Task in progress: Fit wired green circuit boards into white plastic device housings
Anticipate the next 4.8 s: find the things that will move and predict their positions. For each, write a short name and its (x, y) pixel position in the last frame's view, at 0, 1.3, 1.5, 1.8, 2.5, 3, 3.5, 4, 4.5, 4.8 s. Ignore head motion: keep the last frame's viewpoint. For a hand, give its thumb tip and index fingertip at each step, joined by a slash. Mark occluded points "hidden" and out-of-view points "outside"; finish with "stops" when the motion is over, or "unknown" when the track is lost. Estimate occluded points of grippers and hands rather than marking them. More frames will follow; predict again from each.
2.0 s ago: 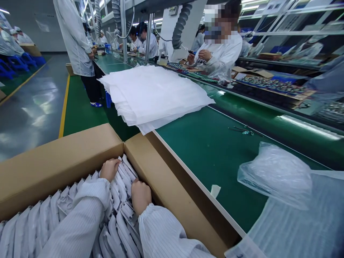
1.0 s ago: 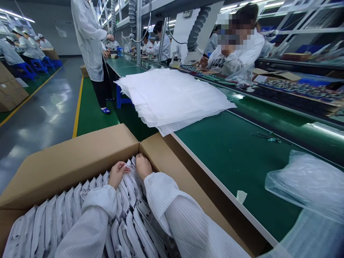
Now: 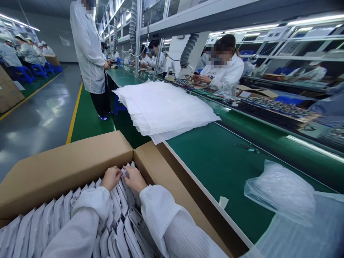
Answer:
bunch of thin translucent plastic wraps: (124, 173) (116, 173) (116, 173) (126, 167) (118, 175) (117, 177) (112, 181) (105, 185) (105, 188) (99, 188)
left hand: (125, 172)/(123, 173) (115, 173)/(112, 176) (113, 172)/(112, 174) (113, 180)/(110, 180) (105, 175)/(104, 175) (105, 178)/(102, 180) (98, 181)/(95, 182) (100, 184)/(98, 183) (99, 182)/(96, 184) (95, 181)/(94, 184)
right hand: (122, 174)/(123, 170) (112, 175)/(115, 173) (115, 173)/(118, 172) (124, 162)/(126, 163) (113, 170)/(116, 171) (111, 171)/(114, 172) unknown

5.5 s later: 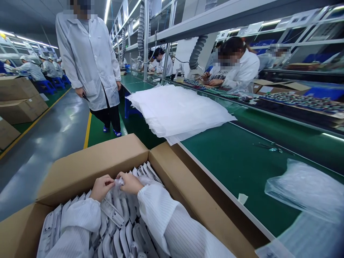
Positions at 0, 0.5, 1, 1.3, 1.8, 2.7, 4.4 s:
bunch of thin translucent plastic wraps: (119, 185) (118, 187) (118, 185) (120, 187) (121, 192) (113, 194) (109, 206)
left hand: (115, 183)/(114, 184) (109, 190)/(107, 190) (117, 179)/(114, 184) (112, 182)/(111, 184) (104, 189)/(103, 187) (105, 184)/(103, 185) unknown
right hand: (117, 185)/(119, 181) (117, 186)/(120, 185) (121, 189)/(116, 189) (120, 184)/(119, 186) (117, 181)/(118, 180) (109, 189)/(111, 185) (109, 189)/(112, 189)

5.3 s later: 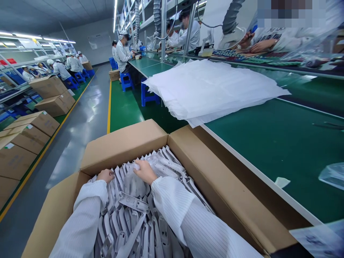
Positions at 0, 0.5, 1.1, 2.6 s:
bunch of thin translucent plastic wraps: (134, 178) (130, 178) (129, 178) (125, 185)
left hand: (116, 173)/(114, 172) (121, 167)/(119, 169) (111, 175)/(110, 175) (106, 176)/(104, 176)
right hand: (130, 167)/(134, 167) (128, 170)/(128, 165) (125, 173)/(129, 174) (126, 182)/(129, 180)

